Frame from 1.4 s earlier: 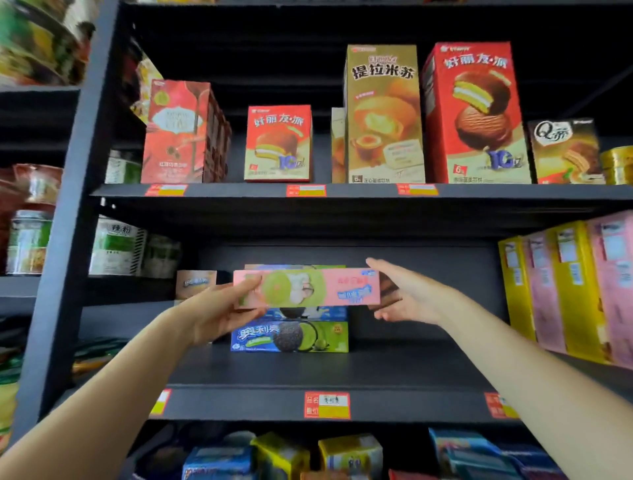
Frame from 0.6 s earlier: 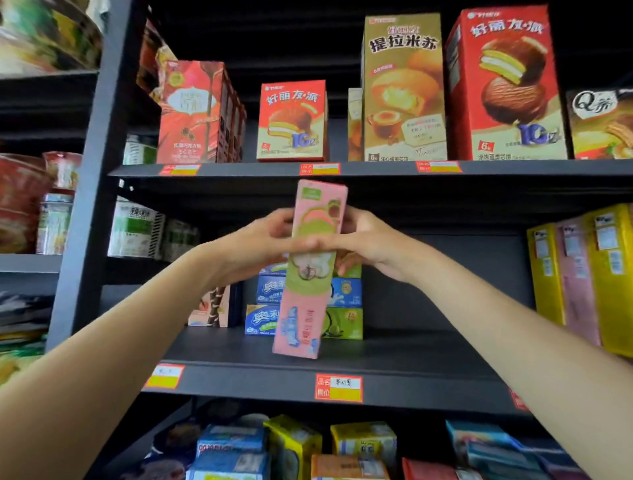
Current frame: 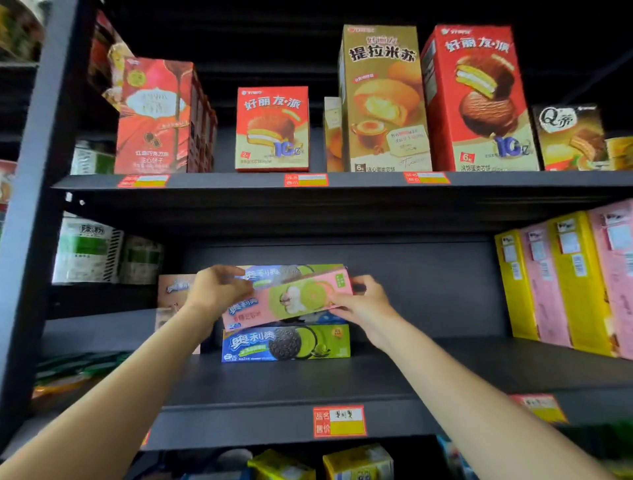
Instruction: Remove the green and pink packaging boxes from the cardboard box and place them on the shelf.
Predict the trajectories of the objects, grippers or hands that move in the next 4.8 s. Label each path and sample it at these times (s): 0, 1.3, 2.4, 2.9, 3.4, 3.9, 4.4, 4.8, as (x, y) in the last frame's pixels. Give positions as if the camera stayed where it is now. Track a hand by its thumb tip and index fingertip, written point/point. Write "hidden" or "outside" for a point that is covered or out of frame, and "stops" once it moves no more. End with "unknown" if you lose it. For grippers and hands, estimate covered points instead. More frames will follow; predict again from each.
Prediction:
long green and blue Oreo box: hidden hidden hidden hidden hidden hidden (371, 406) (312, 308)
left hand: (247, 289)/(243, 282) outside unknown

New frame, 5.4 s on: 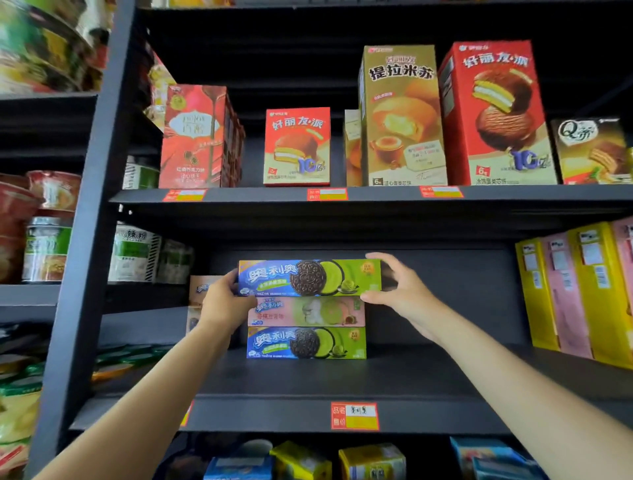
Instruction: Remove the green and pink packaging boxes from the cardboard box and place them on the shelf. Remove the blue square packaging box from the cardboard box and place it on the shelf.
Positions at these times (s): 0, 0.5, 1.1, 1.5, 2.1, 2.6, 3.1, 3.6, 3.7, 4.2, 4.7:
left hand: (254, 301)/(257, 278) (249, 284)/(248, 279) (267, 314)/(254, 303) (270, 310)/(247, 298) (216, 445)/(222, 388) unknown
right hand: (358, 302)/(359, 259) (349, 283)/(356, 240) (361, 290)/(365, 297) (358, 288)/(363, 289) (268, 463)/(266, 421) unknown

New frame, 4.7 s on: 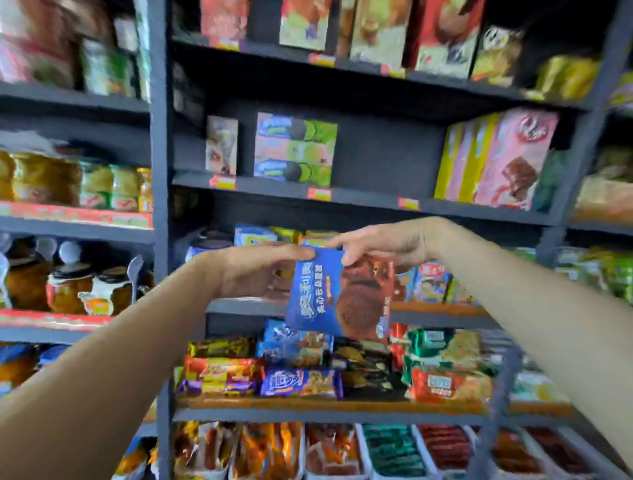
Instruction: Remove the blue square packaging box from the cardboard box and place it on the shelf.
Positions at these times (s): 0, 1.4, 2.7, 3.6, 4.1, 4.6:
square blue Oreo chocolate cake box: (340, 295) (371, 133) (387, 134) (383, 139) (361, 168) (357, 173)
left hand: (323, 269)/(322, 269) (364, 132)/(360, 127) (381, 162)/(379, 111) (368, 153)/(376, 119) (350, 160)/(343, 137) (327, 164)/(341, 147)
right hand: (339, 270)/(313, 262) (383, 126)/(377, 127) (395, 122)/(382, 127) (392, 120)/(385, 127) (362, 139)/(364, 145) (368, 161)/(363, 157)

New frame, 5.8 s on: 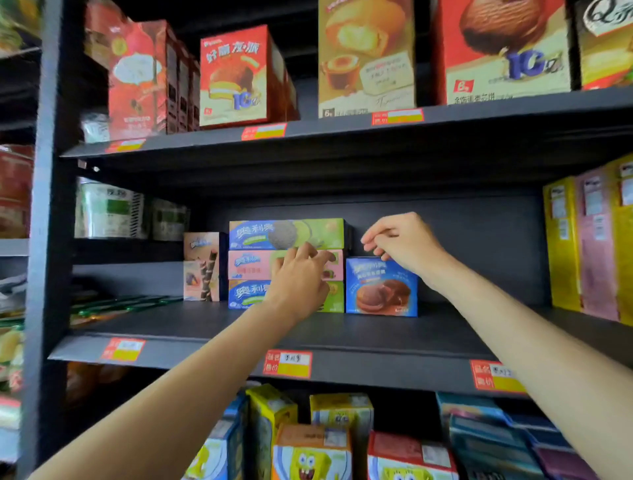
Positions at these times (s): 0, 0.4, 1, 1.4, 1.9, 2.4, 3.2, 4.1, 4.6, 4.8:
square blue Oreo strawberry cake box: hidden hidden hidden hidden hidden outside (285, 301) (381, 217) (382, 227) (381, 231)
left hand: (321, 277)/(333, 248) (161, 356)/(190, 326) unknown
right hand: (386, 240)/(363, 244) (218, 326)/(175, 339) unknown

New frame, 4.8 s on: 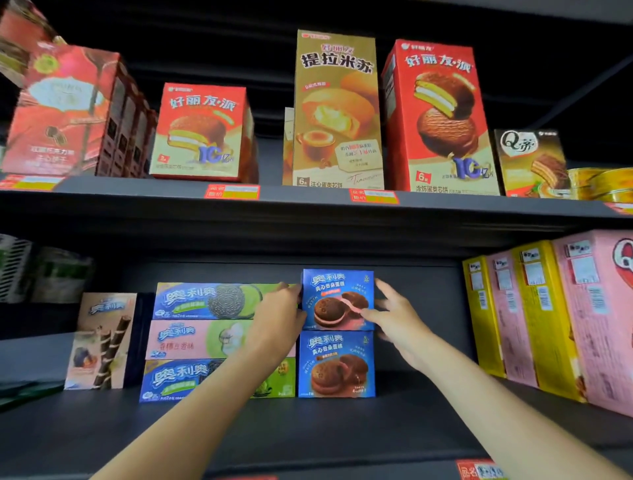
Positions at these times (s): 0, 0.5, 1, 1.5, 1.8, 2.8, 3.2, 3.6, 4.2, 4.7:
left hand: (299, 306)/(301, 291) (298, 319)/(294, 321) (298, 302)/(296, 305) outside unknown
right hand: (359, 309)/(366, 278) (347, 317)/(361, 303) (382, 308)/(382, 294) outside unknown

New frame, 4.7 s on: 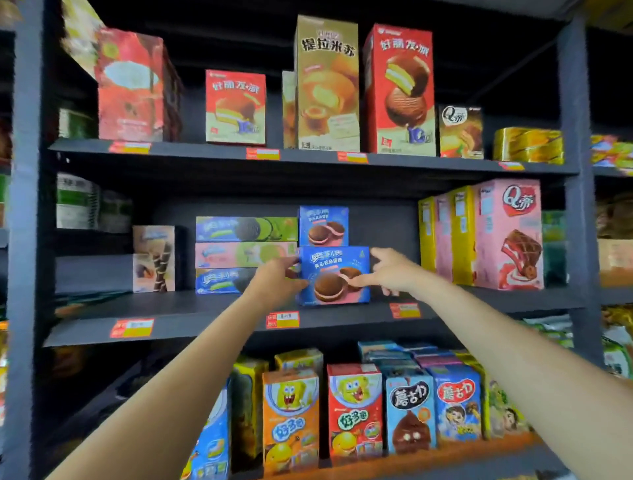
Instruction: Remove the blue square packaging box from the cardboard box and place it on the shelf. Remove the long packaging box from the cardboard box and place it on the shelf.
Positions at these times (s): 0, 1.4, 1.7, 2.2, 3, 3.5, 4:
long blue and orange Oreo box: hidden hidden hidden hidden hidden outside (273, 323)
left hand: (304, 283)/(301, 260) (200, 344)/(201, 328) outside unknown
right hand: (345, 282)/(356, 258) (211, 313)/(198, 308) outside unknown

